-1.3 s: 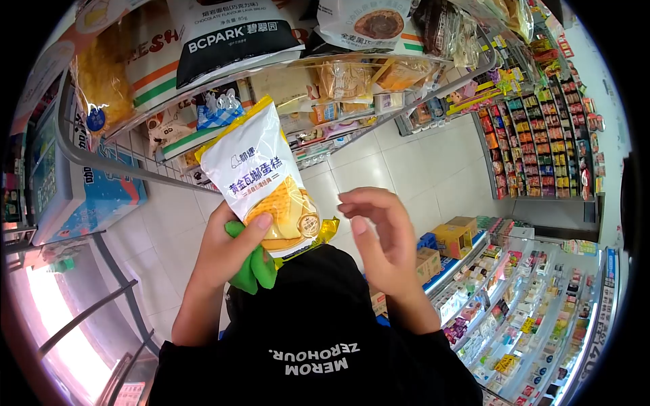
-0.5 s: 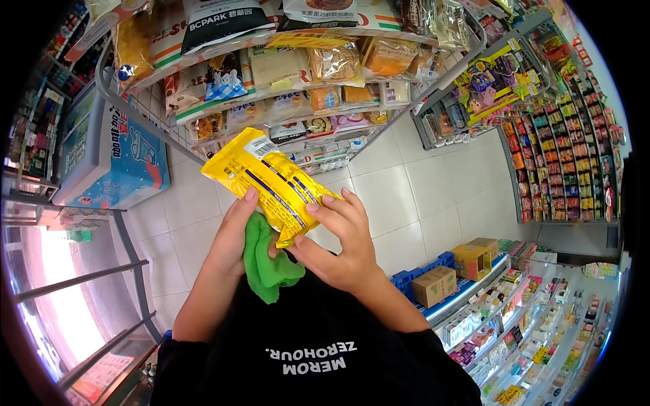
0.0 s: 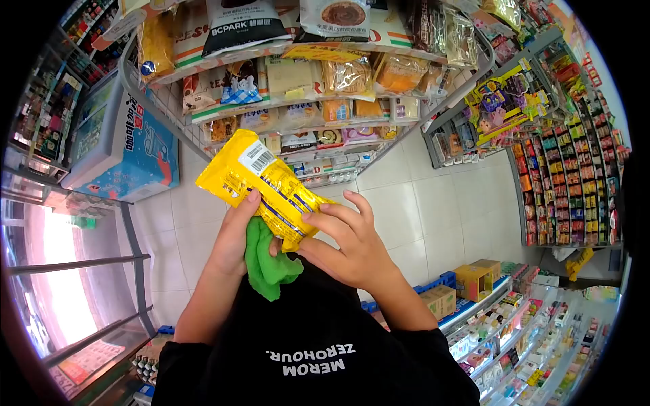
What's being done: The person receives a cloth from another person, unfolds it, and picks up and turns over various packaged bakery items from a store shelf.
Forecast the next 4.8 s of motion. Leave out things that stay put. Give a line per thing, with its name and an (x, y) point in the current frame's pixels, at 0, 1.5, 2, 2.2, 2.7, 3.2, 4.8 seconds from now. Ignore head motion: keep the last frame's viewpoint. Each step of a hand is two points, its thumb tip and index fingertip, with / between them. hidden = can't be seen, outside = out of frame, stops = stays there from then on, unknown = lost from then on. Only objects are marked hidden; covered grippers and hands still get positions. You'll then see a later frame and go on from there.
yellow and white cake packet: (264, 189) outside outside outside outside outside outside
green cloth: (267, 262) (160, 227) (171, 220) (178, 212) (188, 195) (190, 195) hidden
left hand: (254, 191)/(279, 190) (167, 170)/(198, 147) (178, 163)/(200, 150) (185, 159)/(205, 146) (199, 145)/(219, 138) (198, 145)/(215, 137) unknown

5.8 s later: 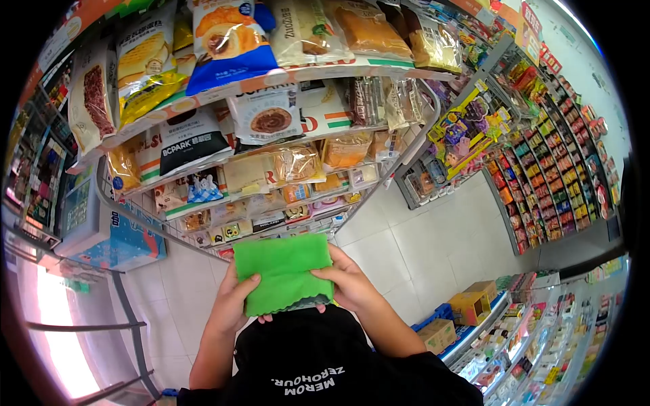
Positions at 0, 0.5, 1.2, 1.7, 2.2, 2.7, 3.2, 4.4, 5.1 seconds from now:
green cloth: (284, 274) (402, 287) (376, 263) (299, 273) (263, 290) (272, 287) (291, 292) (397, 278) (390, 282)
cream ZuoZi sliced bread packet: (303, 30) (303, 30) (303, 30) (303, 30) (303, 30) (300, 22) outside (412, 225) (392, 238)
left hand: (254, 277)/(258, 262) (390, 307)/(380, 295) (382, 260)/(369, 249) (282, 243)/(267, 232) (216, 249)/(224, 259) (232, 244)/(238, 254) (254, 246)/(263, 257) (404, 239)/(398, 228) (389, 255)/(377, 233)
right hand: (316, 272)/(305, 255) (414, 289)/(411, 263) (388, 277)/(389, 254) (358, 270)/(347, 240) (376, 71)/(383, 47) (340, 45)/(338, 37) outside (453, 279)/(471, 245) (420, 271)/(423, 238)

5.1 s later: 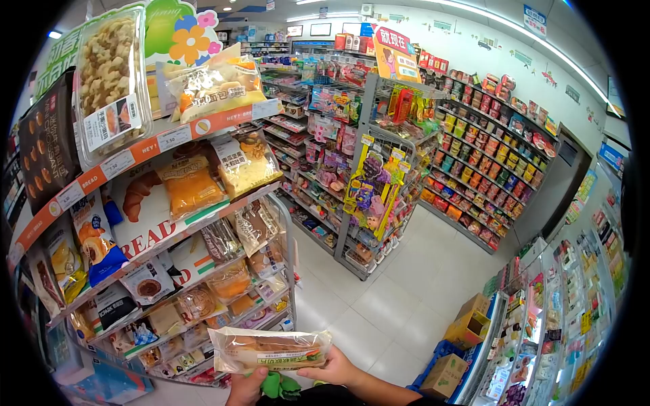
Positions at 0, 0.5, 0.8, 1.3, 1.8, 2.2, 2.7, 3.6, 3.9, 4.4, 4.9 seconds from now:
green cloth: (278, 386) (257, 375) (232, 368) (217, 367) (224, 367) (230, 370) (252, 377) (262, 385) (262, 384) (249, 393) (214, 395)
cream ZuoZi sliced bread packet: (271, 349) (243, 331) (231, 313) (225, 316) (226, 318) (225, 319) (250, 335) (257, 350) (252, 349) (242, 361) (222, 357)
left hand: (260, 367)/(259, 349) (238, 355)/(224, 331) (209, 341)/(200, 321) (196, 335)/(193, 320) (197, 335)/(203, 327) (211, 339)/(214, 332) (240, 348)/(233, 336) (248, 360)/(258, 347) (249, 359)/(253, 344) (237, 379)/(234, 344) (209, 386)/(213, 359)
right hand: (299, 372)/(294, 344) (275, 350)/(268, 325) (271, 332)/(266, 308) (269, 328)/(261, 312) (263, 332)/(258, 315) (257, 344)/(252, 320) (273, 360)/(266, 334) (283, 368)/(275, 346) (277, 372)/(269, 346) (291, 377)/(277, 336) (254, 369)/(249, 359)

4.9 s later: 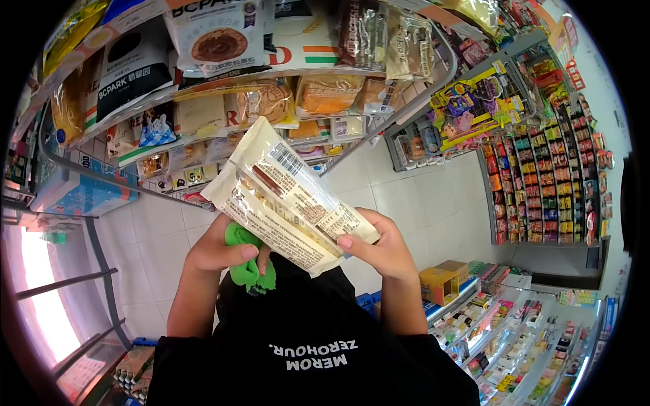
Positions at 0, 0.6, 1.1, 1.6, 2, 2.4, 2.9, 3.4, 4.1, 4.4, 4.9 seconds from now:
green cloth: (250, 264) (202, 256) (197, 267) (301, 271) (340, 291) (355, 295) (359, 289) (363, 261) (326, 250) (321, 248) (315, 247)
cream ZuoZi sliced bread packet: (288, 200) (231, 188) (199, 209) (296, 205) (376, 219) (383, 224) (383, 218) (385, 195) (359, 184) (354, 184) (359, 182)
left hand: (253, 249)/(269, 198) (202, 217)/(219, 200) (191, 223)/(204, 214) (294, 242)/(294, 224) (340, 280)/(334, 245) (362, 265)/(348, 247) (370, 265)/(354, 241) (367, 233)/(348, 209) (328, 207)/(315, 201) (326, 205)/(319, 199) (331, 214)/(315, 195)
right hand: (340, 240)/(330, 219) (255, 229)/(265, 191) (262, 253)/(230, 242) (345, 219)/(338, 193) (415, 200)/(395, 185) (420, 208)/(401, 192) (414, 206)/(397, 186) (412, 189)/(402, 170) (403, 172)/(385, 162) (396, 173)/(380, 162) (405, 182)/(393, 155)

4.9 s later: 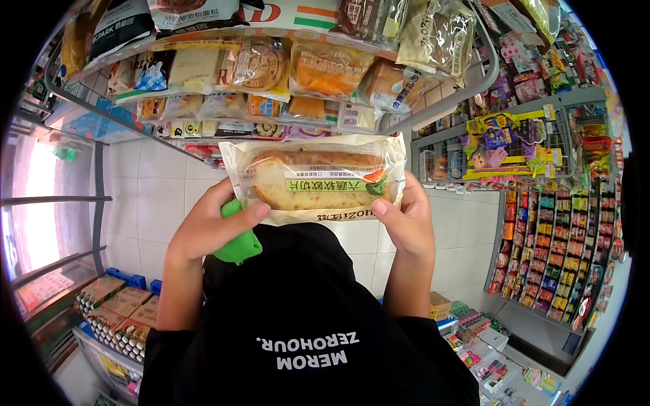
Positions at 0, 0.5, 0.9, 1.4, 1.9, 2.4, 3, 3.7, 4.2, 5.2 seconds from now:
green cloth: (239, 241) (221, 225) (275, 224) (250, 229) (263, 234) (266, 235) (261, 245) (254, 244) (254, 243) (252, 238)
cream ZuoZi sliced bread packet: (315, 180) (362, 179) (326, 193) (278, 159) (271, 150) (274, 148) (293, 150) (309, 163) (316, 167) (296, 167)
left hand: (265, 208)/(266, 181) (251, 212)/(252, 168) (309, 242)/(304, 194) (272, 197)/(273, 179) (249, 166)/(267, 168) (255, 172)/(268, 171) (285, 205)/(285, 183) (252, 185)/(261, 178) (257, 186)/(263, 185) (266, 197)/(272, 188)
right hand: (374, 199)/(374, 159) (367, 206)/(393, 155) (331, 202)/(357, 146) (369, 188)/(374, 147) (321, 203)/(323, 167) (326, 203)/(329, 165) (333, 195)/(346, 157) (354, 201)/(366, 162) unknown

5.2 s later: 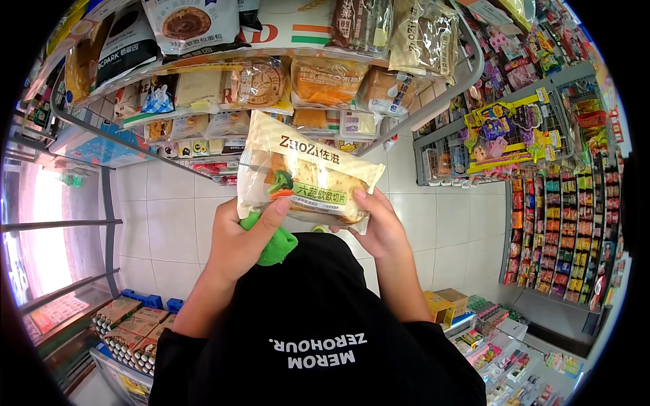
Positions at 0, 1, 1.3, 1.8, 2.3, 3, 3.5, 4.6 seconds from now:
green cloth: (272, 243) (268, 246) (261, 244) (254, 244) (245, 238) (276, 259) (294, 269) (286, 260)
cream ZuoZi sliced bread packet: (307, 175) (334, 173) (352, 171) (355, 172) (353, 164) (286, 181) (309, 196) (288, 168)
left hand: (284, 203)/(286, 196) (276, 204)/(279, 199) (273, 206)/(272, 214) (268, 207)/(262, 215) (259, 194)/(263, 189) (283, 206)/(286, 186) (313, 235)/(310, 206) (280, 202)/(286, 183)
right hand: (359, 191)/(343, 173) (381, 202)/(384, 167) (403, 192)/(399, 166) (410, 190)/(405, 163) (395, 196)/(405, 164) (356, 229)/(344, 217) (344, 234)/(371, 173) (358, 212)/(351, 177)

